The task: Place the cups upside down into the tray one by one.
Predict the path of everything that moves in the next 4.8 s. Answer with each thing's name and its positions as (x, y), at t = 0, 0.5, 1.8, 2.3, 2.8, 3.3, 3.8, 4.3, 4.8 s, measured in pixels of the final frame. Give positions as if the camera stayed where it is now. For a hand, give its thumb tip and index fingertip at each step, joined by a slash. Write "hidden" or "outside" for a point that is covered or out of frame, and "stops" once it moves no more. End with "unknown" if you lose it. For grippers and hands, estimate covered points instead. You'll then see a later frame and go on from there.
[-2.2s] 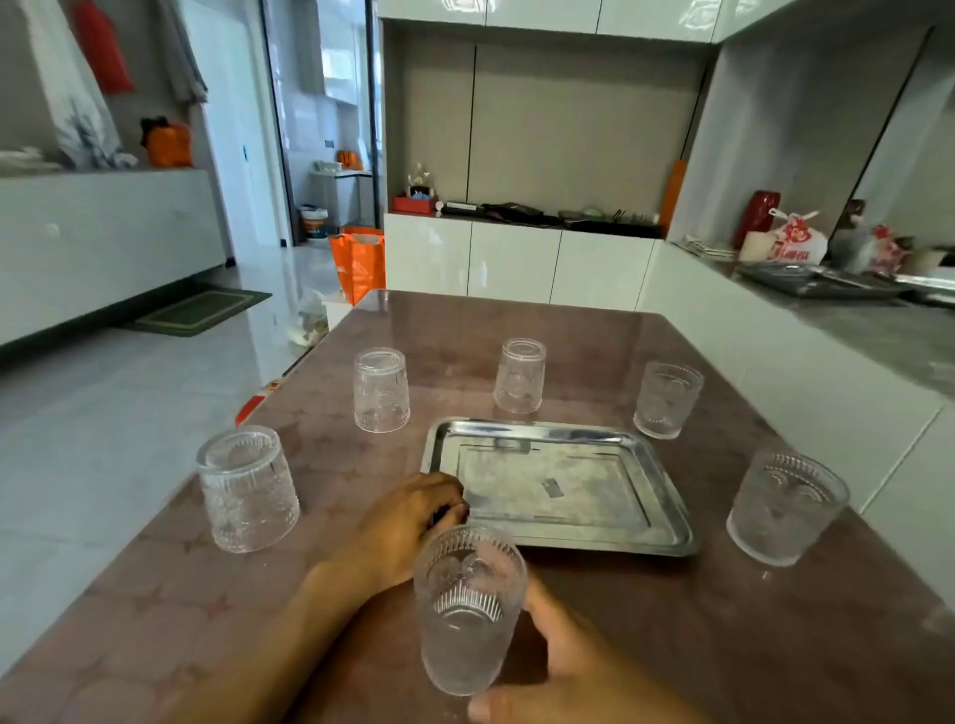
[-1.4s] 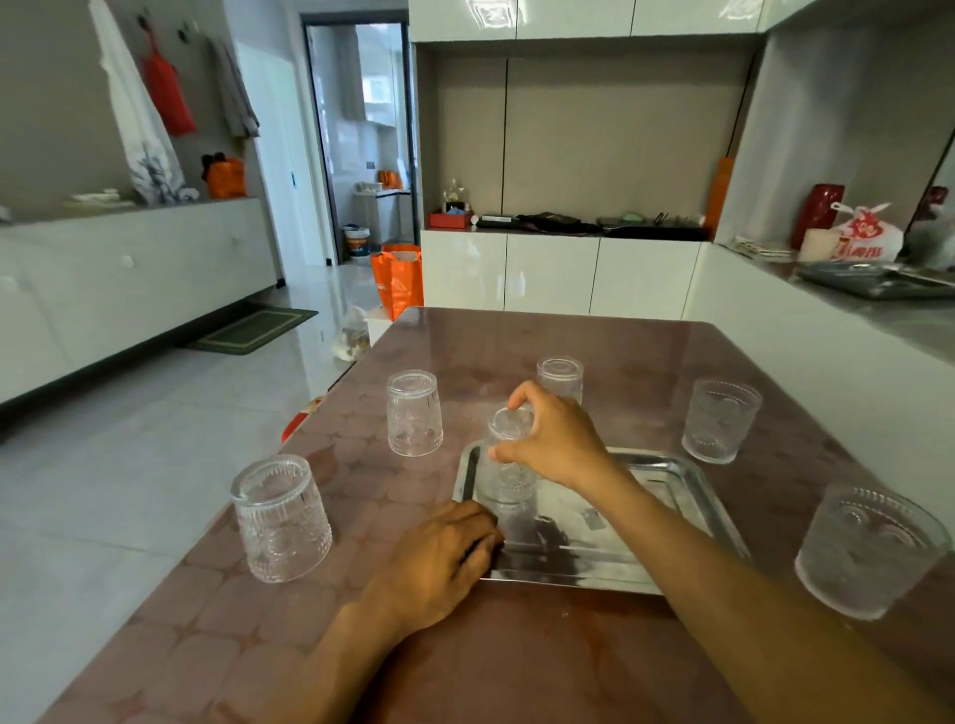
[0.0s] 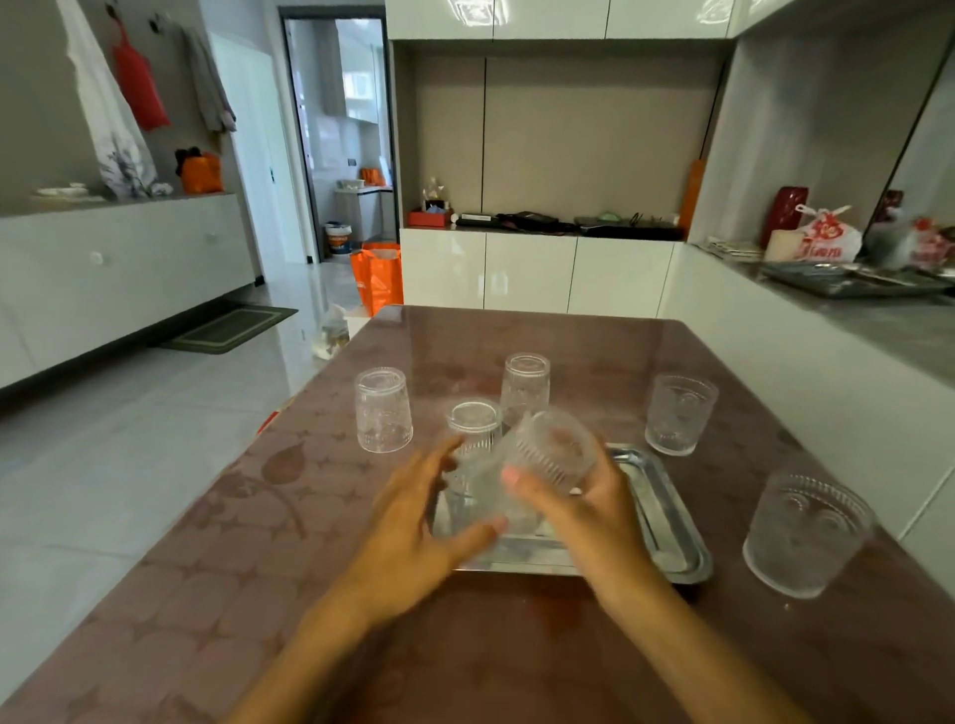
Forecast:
clear ribbed glass cup: (533, 466) (541, 449) (541, 439) stops
clear ribbed glass cup: (804, 534) (804, 534) (719, 471) (613, 459) (606, 452) stops
clear ribbed glass cup: (679, 413) (679, 413) (679, 413) (679, 413) (679, 413) (680, 413) (610, 384) (475, 493) (467, 494)
left hand: (499, 518)/(465, 441) (432, 507)/(433, 512) (431, 503)/(430, 531) (432, 502)/(430, 528) (430, 498)/(440, 523) (416, 495)/(447, 491) (413, 505)/(434, 487) (409, 508)/(435, 495) (411, 506)/(429, 489)
right hand: (504, 484)/(536, 422) (510, 451)/(543, 417) (702, 526)/(712, 437) (588, 460)/(611, 418) (659, 405)/(688, 388) (650, 434)/(692, 406) (607, 426)/(619, 341) (443, 507)/(471, 450) (440, 503)/(454, 449)

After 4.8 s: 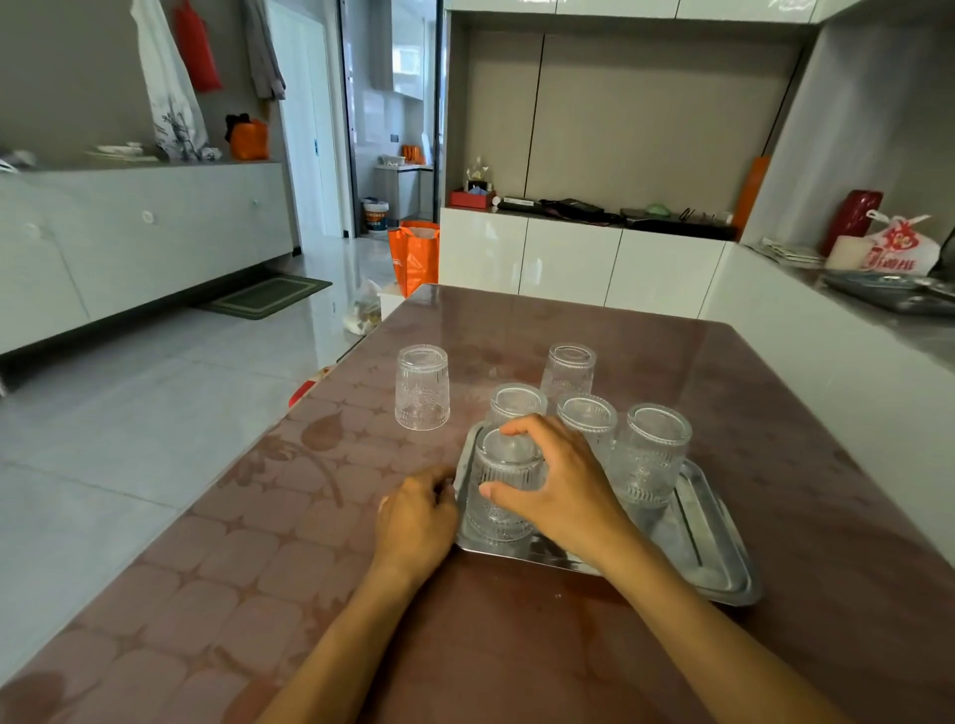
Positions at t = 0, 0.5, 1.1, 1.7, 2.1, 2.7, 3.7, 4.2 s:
clear ribbed glass cup: (422, 387) (422, 387) (432, 368) (575, 442) (610, 476) (578, 495) stops
clear ribbed glass cup: (567, 373) (567, 373) (567, 373) (567, 373) (567, 373) (567, 373) (565, 370) (626, 318)
left hand: (449, 486)/(467, 471) (444, 399)/(370, 347) (469, 397)/(422, 346) (590, 522)/(560, 373) (525, 570)/(459, 422) (534, 569)/(475, 427) (443, 444)/(434, 405) (445, 444)/(432, 411)
right hand: (483, 487)/(499, 434) (532, 543)/(580, 460) (535, 538)/(579, 452) (541, 485)/(619, 384) (574, 489)/(607, 424) (547, 513)/(580, 441) (549, 394)/(560, 344) (605, 327)/(653, 273)

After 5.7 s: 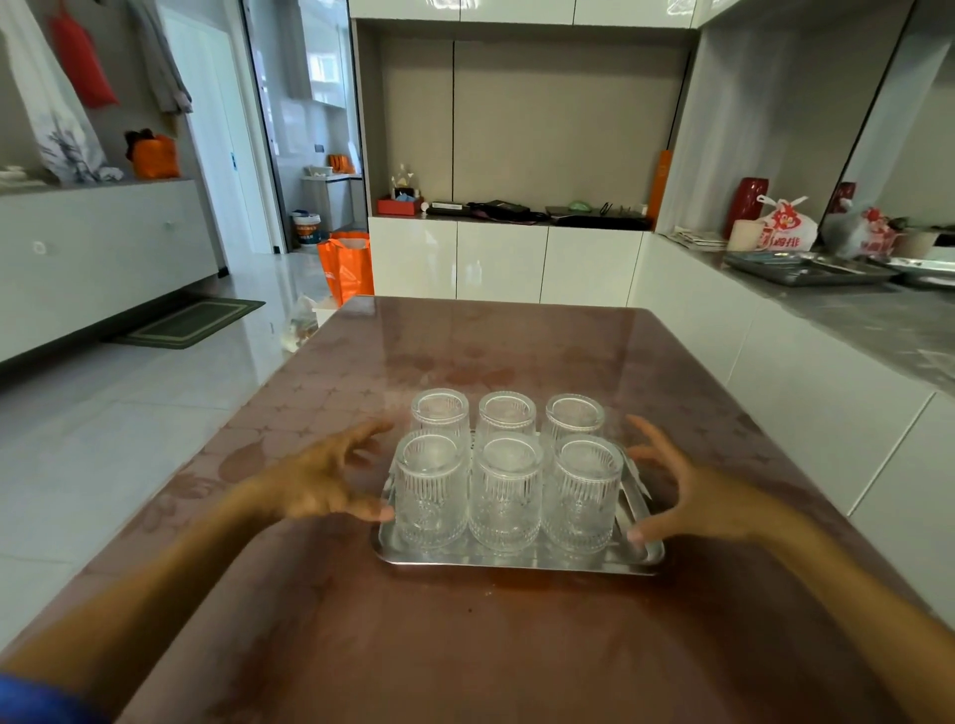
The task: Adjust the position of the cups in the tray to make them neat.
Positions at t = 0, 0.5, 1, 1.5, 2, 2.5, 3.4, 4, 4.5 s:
right hand: (625, 549)/(616, 420) (602, 539)/(581, 419) (628, 481)/(608, 369) (497, 459)/(484, 394) (655, 385)/(621, 388) (615, 421)/(579, 430) (648, 430)/(602, 448) (579, 382)/(548, 414) (650, 399)/(603, 407)

